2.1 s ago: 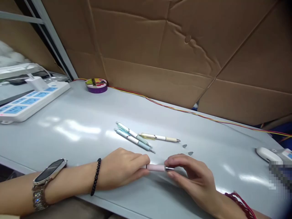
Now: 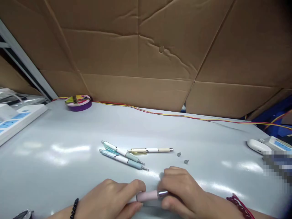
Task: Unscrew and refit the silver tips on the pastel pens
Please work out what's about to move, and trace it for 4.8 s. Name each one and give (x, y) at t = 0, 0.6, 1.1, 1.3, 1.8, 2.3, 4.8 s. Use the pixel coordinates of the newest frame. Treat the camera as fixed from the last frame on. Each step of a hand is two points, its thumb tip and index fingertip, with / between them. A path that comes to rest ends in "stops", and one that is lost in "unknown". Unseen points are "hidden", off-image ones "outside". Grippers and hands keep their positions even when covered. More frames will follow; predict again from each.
pink and white pen: (136, 198) (134, 199) (135, 197) (134, 201) (134, 197) (137, 205) outside
silver pen tip: (163, 193) (160, 196) (160, 198) (160, 200) (160, 193) hidden (169, 186)
left hand: (133, 200)/(141, 196) (136, 200)/(137, 202) (138, 200)/(141, 198) (137, 203)/(141, 202) (140, 200)/(139, 200) unknown
right hand: (167, 210)/(162, 201) (162, 204)/(164, 205) (162, 202)/(156, 195) (164, 209)/(159, 198) (163, 210)/(157, 194) (166, 199)/(164, 203) (163, 191)/(160, 209)

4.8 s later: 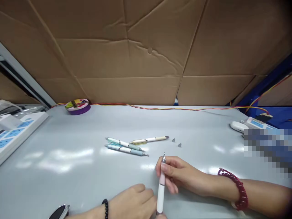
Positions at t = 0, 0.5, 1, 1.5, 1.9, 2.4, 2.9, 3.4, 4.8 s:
pink and white pen: (161, 192) (161, 190) (174, 189) (162, 124) (156, 133) stops
blue and white pen: (126, 150) (126, 150) (126, 150) (126, 150) (128, 154) (133, 158) (133, 158) (135, 165) (142, 177)
silver pen tip: (164, 159) (164, 157) hidden hidden hidden (173, 135) stops
silver pen tip: (180, 145) (180, 145) (180, 145) (180, 145) (180, 145) (175, 149) (169, 154) (160, 161) (161, 172)
left hand: outside outside (155, 207)/(157, 206) (131, 155)/(131, 153) (132, 156)/(126, 155) (135, 158)/(131, 162) (136, 160)/(140, 156) (139, 166)/(136, 170) (146, 178)/(142, 183)

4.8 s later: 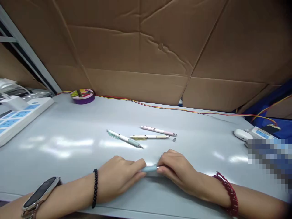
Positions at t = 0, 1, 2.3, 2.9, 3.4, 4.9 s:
blue and white pen: (139, 170) (139, 171) (152, 182) (152, 184) (154, 182) (152, 133)
green and white pen: (125, 139) (125, 139) (125, 139) (125, 139) (125, 139) (124, 165)
silver pen tip: (158, 168) hidden (160, 151) (159, 152) (163, 151) hidden
left hand: (143, 172)/(138, 176) (143, 174)/(140, 176) outside/(150, 207) outside/(148, 208) outside/(154, 203) (121, 160)/(122, 164)
right hand: (158, 169)/(160, 174) (164, 170)/(159, 170) (156, 156)/(152, 169) (155, 161)/(153, 174) (160, 158)/(158, 167) (174, 138)/(174, 137)

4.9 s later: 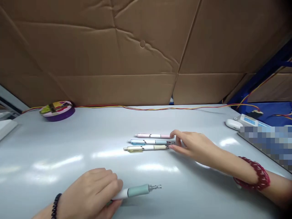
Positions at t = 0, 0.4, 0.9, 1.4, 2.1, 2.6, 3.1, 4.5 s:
green and white pen: (121, 194) (125, 189) (129, 193) (131, 193) (132, 193) (131, 195) (130, 196) (132, 197)
silver pen tip: hidden (176, 157) (170, 177) (165, 177) (161, 179) (169, 180) (167, 179) (160, 181)
left hand: (116, 190)/(119, 194) (123, 193)/(118, 196) (126, 194)/(121, 204) (128, 192)/(122, 204) (130, 192)/(123, 203) (129, 196)/(123, 204) (131, 196)/(124, 203) (132, 200)/(124, 203)
right hand: (173, 143)/(173, 143) (176, 157)/(173, 156) (171, 184)/(169, 181) (166, 183)/(162, 180) (163, 182)/(158, 181) (168, 176)/(176, 187) (166, 182)/(168, 182) (159, 192)/(158, 184)

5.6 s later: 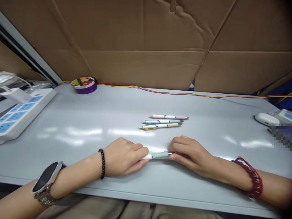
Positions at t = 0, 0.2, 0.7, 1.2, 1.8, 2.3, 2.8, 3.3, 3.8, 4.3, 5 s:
green and white pen: (147, 156) (148, 156) (148, 158) (147, 157) (147, 155) (153, 157) (154, 158) (166, 163) (165, 170) (165, 170) (166, 178)
silver pen tip: (170, 154) (171, 152) (171, 156) (170, 155) (170, 154) (173, 148) (176, 142) (180, 136) (178, 141) (178, 141) (184, 148)
left hand: (145, 159)/(138, 160) (145, 159)/(138, 160) (146, 161)/(138, 161) (147, 160)/(139, 161) (146, 159)/(137, 160) (153, 158)/(144, 161) (155, 158)/(145, 161) outside/(169, 183) outside/(159, 192) (164, 205)/(159, 196) (164, 216)/(152, 207)
right hand: (170, 155)/(171, 159) (169, 159)/(168, 156) (169, 159)/(174, 161) (168, 158)/(176, 162) (170, 157)/(177, 161) (171, 146)/(188, 158) (173, 148)/(188, 158) (174, 143)/(170, 150) (173, 149)/(168, 157) (172, 149)/(170, 159) (177, 157)/(175, 168)

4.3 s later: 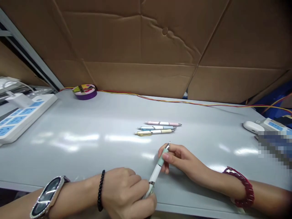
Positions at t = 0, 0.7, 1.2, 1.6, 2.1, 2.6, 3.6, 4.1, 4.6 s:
green and white pen: (155, 175) (155, 182) (162, 189) (153, 172) (152, 171) (160, 169) (162, 179) (163, 132) (154, 148)
silver pen tip: (168, 146) (173, 152) (189, 162) (182, 156) (175, 151) (178, 143) (174, 148) (185, 129) (180, 147)
left hand: (153, 209)/(149, 201) outside/(142, 212) (153, 207)/(139, 212) (140, 181)/(135, 190) (144, 182)/(132, 192) (146, 197)/(149, 194) (147, 204)/(155, 203) unknown
right hand: (162, 153)/(160, 163) (166, 161)/(164, 171) (172, 158)/(173, 173) unknown

